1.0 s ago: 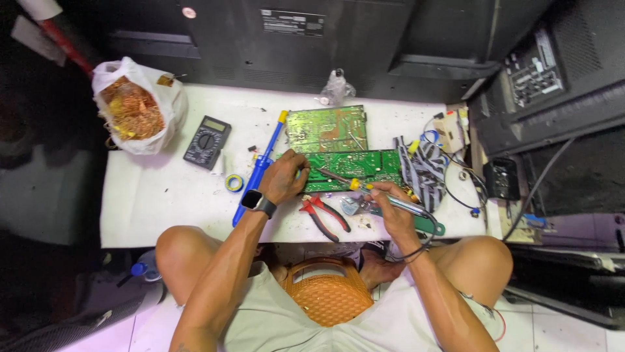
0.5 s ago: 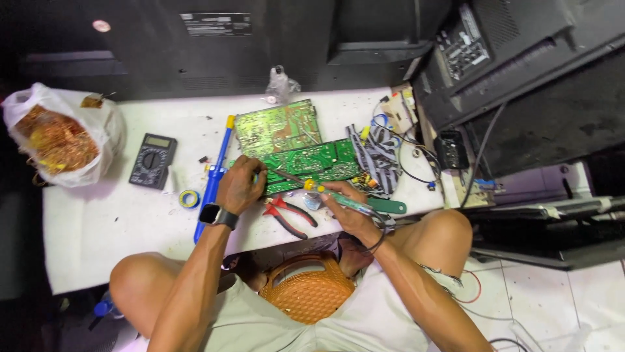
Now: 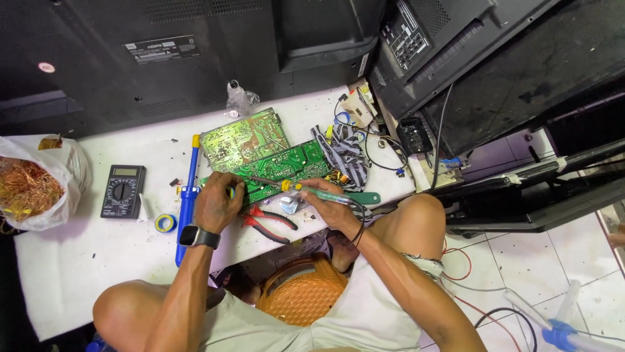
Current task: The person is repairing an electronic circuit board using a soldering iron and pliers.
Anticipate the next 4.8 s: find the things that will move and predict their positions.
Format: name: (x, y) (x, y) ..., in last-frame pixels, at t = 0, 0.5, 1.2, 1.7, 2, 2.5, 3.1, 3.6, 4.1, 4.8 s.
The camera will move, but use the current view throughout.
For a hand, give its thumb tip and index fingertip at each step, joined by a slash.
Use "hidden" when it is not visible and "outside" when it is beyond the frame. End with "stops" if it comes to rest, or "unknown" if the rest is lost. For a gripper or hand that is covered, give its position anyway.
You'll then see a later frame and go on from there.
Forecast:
soldering iron with teal handle and yellow collar: (300, 188) (291, 184) (293, 182) (295, 184) (295, 184) (295, 185) (289, 196) (293, 189) (289, 197) (295, 191)
left hand: (243, 186)/(240, 184) (216, 194)/(217, 187) (224, 196)/(222, 193) (229, 192)/(229, 189) (235, 193)/(235, 188) stops
right hand: (300, 193)/(298, 184) (293, 189)/(290, 180) (296, 186)/(294, 177) (296, 186)/(295, 179) (299, 186)/(296, 180) (299, 188)/(296, 182) (290, 200)/(289, 192) (294, 192)/(293, 185) (291, 202)/(291, 194) (296, 194)/(296, 187)

